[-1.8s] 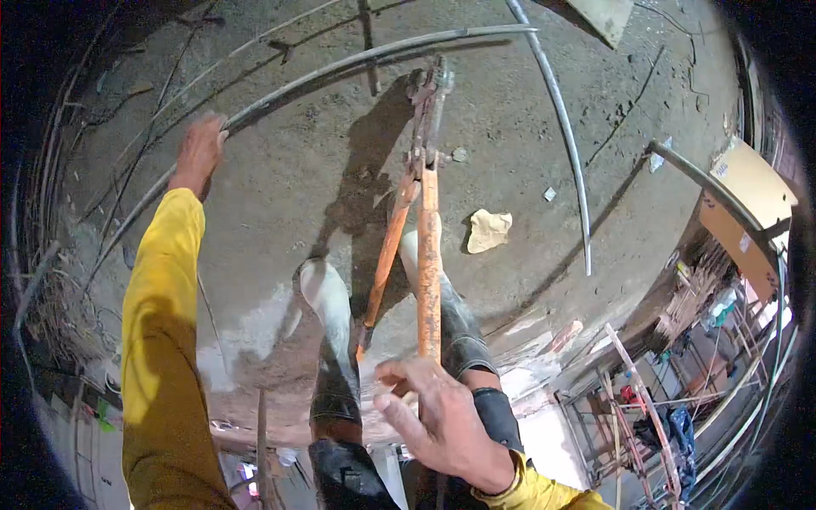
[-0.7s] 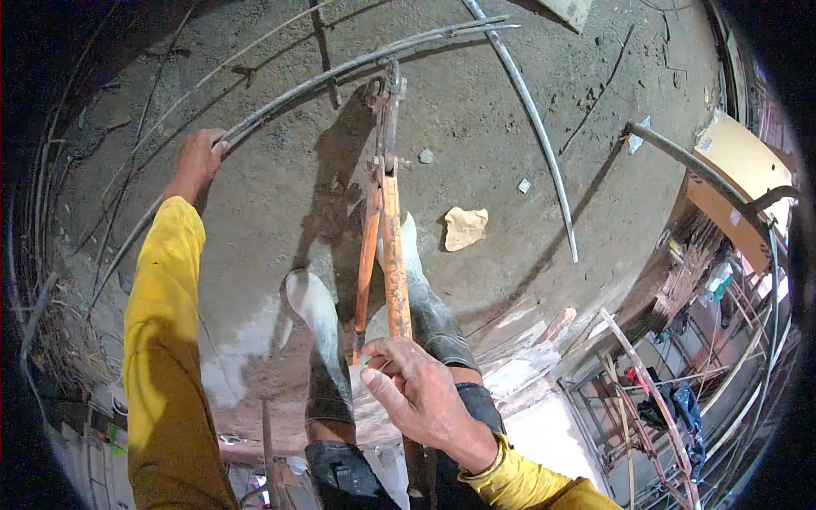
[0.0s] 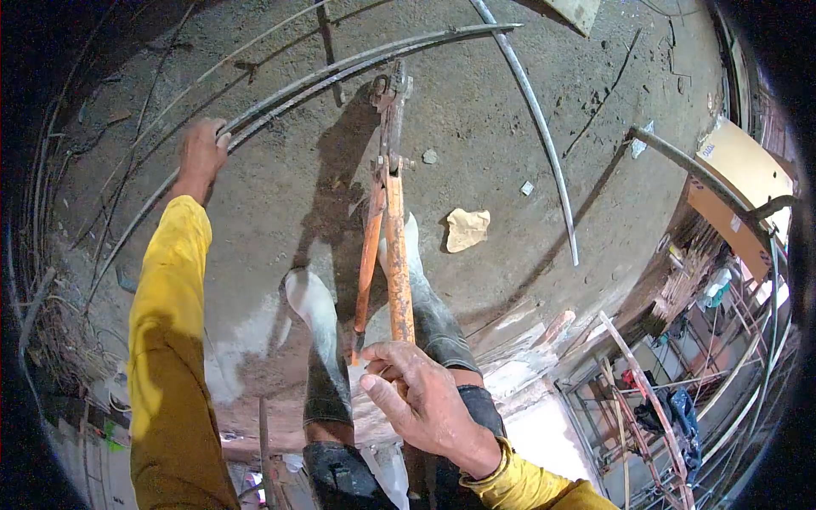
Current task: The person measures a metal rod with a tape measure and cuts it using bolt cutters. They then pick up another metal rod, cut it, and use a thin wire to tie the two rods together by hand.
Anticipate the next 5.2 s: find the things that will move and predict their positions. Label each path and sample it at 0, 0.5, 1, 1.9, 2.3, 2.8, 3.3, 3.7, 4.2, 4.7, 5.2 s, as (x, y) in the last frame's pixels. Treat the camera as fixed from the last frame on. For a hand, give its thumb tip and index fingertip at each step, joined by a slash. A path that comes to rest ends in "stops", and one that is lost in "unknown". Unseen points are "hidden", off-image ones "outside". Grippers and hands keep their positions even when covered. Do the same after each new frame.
orange-handled bolt cutters: (393, 194) (393, 194) (401, 217) (282, 326) (278, 339) (291, 349) (315, 370) (352, 389) (351, 365) (334, 316) (332, 305)
pair of steel rebar rods: (270, 106) (241, 121) stops
left hand: (226, 135)/(223, 125) (243, 205)/(228, 178) (400, 462)/(407, 445) (392, 504)/(398, 501) (383, 499)/(390, 493) (400, 485)/(411, 479) (405, 481)/(412, 486) (431, 477)/(437, 482) (461, 466)/(464, 463) (465, 453)/(471, 437) outside
right hand: (370, 380)/(374, 355) (393, 385)/(420, 334) (399, 404)/(410, 401) (333, 453)/(348, 449) (345, 491)/(348, 475) outside/(412, 492) outside outside (495, 508)/(495, 499) (535, 477)/(533, 468) (536, 469)/(532, 459)

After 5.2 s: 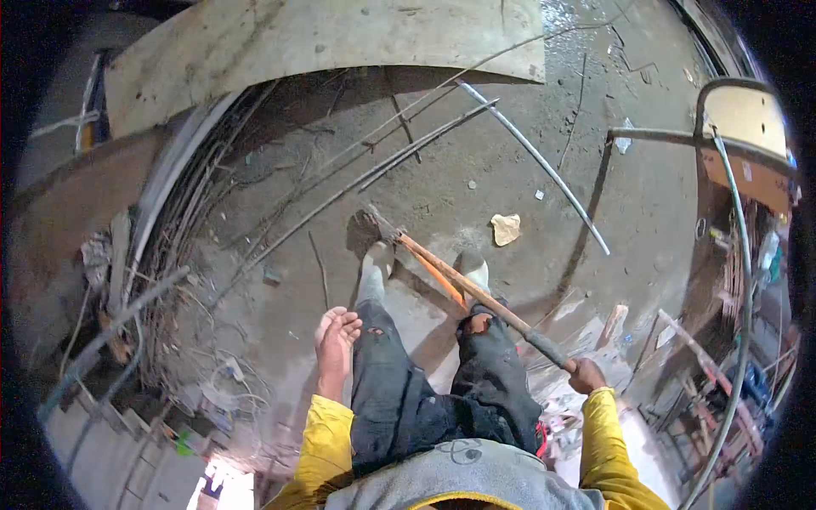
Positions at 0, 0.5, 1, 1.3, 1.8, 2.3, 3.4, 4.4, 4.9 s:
orange-handled bolt cutters: (423, 252) (421, 264) (410, 273) (402, 288) (383, 299) (374, 277) (384, 250) (411, 253) (436, 214)
pair of steel rebar rods: (361, 181) (361, 181) (361, 181) (361, 181) (361, 181) (361, 181) (361, 181) (380, 149) (365, 144)
left hand: (337, 319)/(343, 313) (260, 327)/(264, 323) (284, 333)/(289, 329) (299, 341)/(303, 339) (359, 360)/(364, 341) (286, 345)/(288, 336) (276, 335)/(278, 339) (366, 173)/(366, 167) (353, 173)/(352, 162)
right hand: (572, 375)/(568, 368) (552, 399)/(553, 395) (515, 439)/(518, 433) (471, 472)/(482, 455) (413, 469)/(434, 464) (496, 412)/(501, 425) (464, 403)/(507, 382) (490, 295)/(481, 295) (530, 211)/(528, 213)

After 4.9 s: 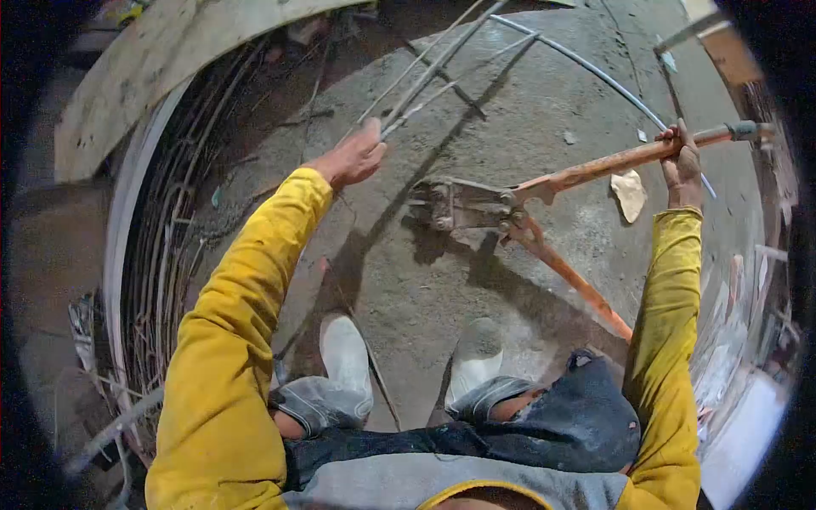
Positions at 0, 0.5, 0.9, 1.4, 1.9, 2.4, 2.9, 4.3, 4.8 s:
orange-handled bolt cutters: (542, 191) (528, 196) (565, 167) (565, 167) (565, 167) (565, 167) (565, 167) (565, 167) (524, 188)
pair of steel rebar rods: (386, 129) (380, 168) (381, 171) (425, 183) (441, 187) (439, 189) (438, 190) (438, 167) (405, 159)
left hand: (383, 145)/(377, 130) (377, 184)/(368, 174) (376, 201)/(368, 179) (402, 226)/(392, 215) (415, 240)/(408, 231) (414, 242)/(409, 232) (414, 241)/(408, 233) (452, 186)/(434, 201) (433, 175)/(412, 188)
right hand: (679, 123)/(676, 128) (617, 130)/(619, 131) (509, 81)/(485, 96) (549, 79)/(537, 78) (551, 92)/(537, 91) (547, 96)/(532, 98) (543, 92)/(531, 98) (538, 76)/(531, 81) (589, 140)/(609, 153)

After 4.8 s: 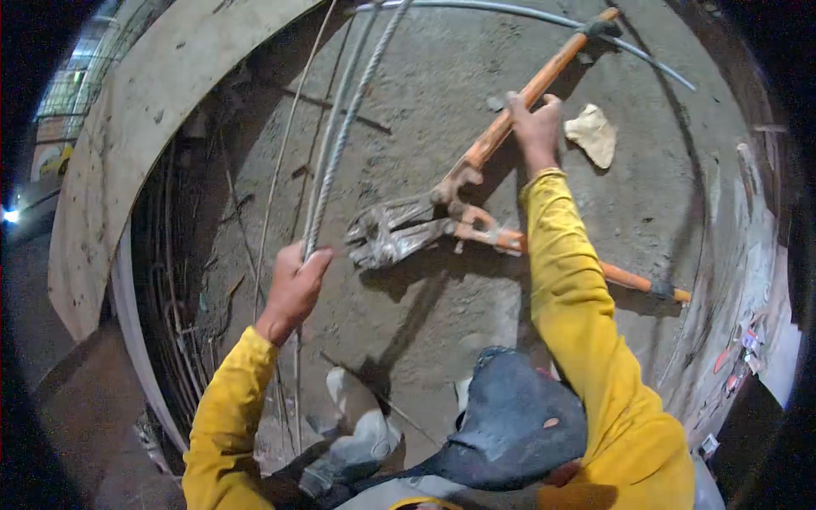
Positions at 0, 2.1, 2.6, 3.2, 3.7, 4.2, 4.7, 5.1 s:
orange-handled bolt cutters: (462, 185) hidden hidden (485, 296) (473, 305) (454, 319) (468, 330) (475, 337)
pair of steel rebar rods: (312, 229) hidden hidden (357, 182) stops

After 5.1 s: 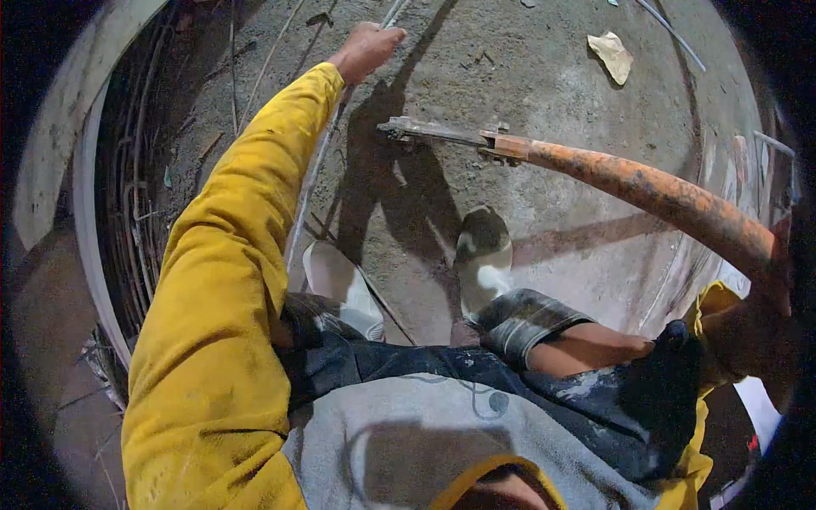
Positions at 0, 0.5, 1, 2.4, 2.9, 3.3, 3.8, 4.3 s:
orange-handled bolt cutters: (535, 153) (540, 162) hidden (493, 206) (505, 192) (489, 228) (454, 218) (454, 218)
pair of steel rebar rods: (388, 23) (411, 26) hidden (403, 35) (402, 39) (405, 38) (395, 45) (366, 21)
left hand: (410, 32)/(388, 48) (433, 34)/(410, 51) unknown

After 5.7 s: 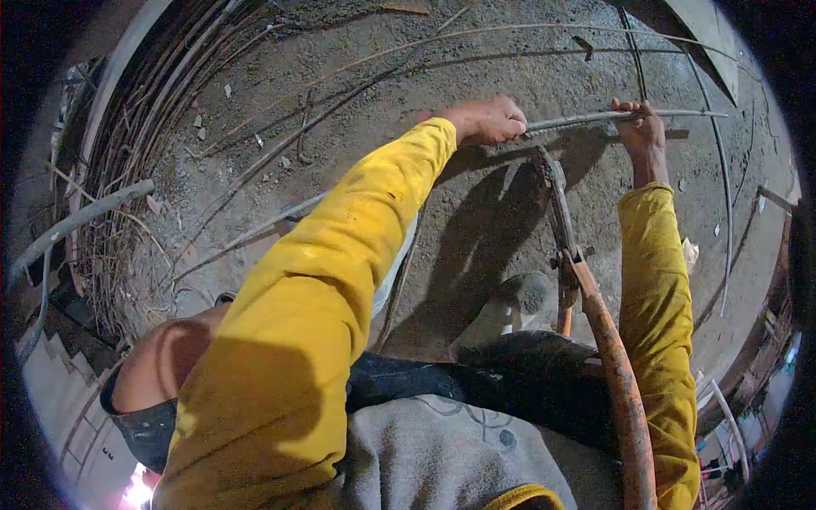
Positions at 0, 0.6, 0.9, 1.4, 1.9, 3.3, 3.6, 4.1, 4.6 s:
pair of steel rebar rods: (533, 127) (535, 138) (540, 139) (538, 140) (537, 146) (532, 154) (526, 155) (512, 153) (520, 154)
left hand: (524, 134)/(512, 135) (531, 137)/(522, 148) (532, 139)/(524, 144) (529, 143)/(529, 140) (523, 149)/(530, 138) (521, 159)/(526, 147) (522, 154)/(526, 145) (512, 157)/(499, 154) (519, 169)/(512, 151)
right hand: (644, 101)/(638, 105) (641, 121)/(634, 121) (640, 127)/(631, 123) (641, 129)/(632, 125) (641, 136)/(632, 132) (641, 149)/(632, 144) stops

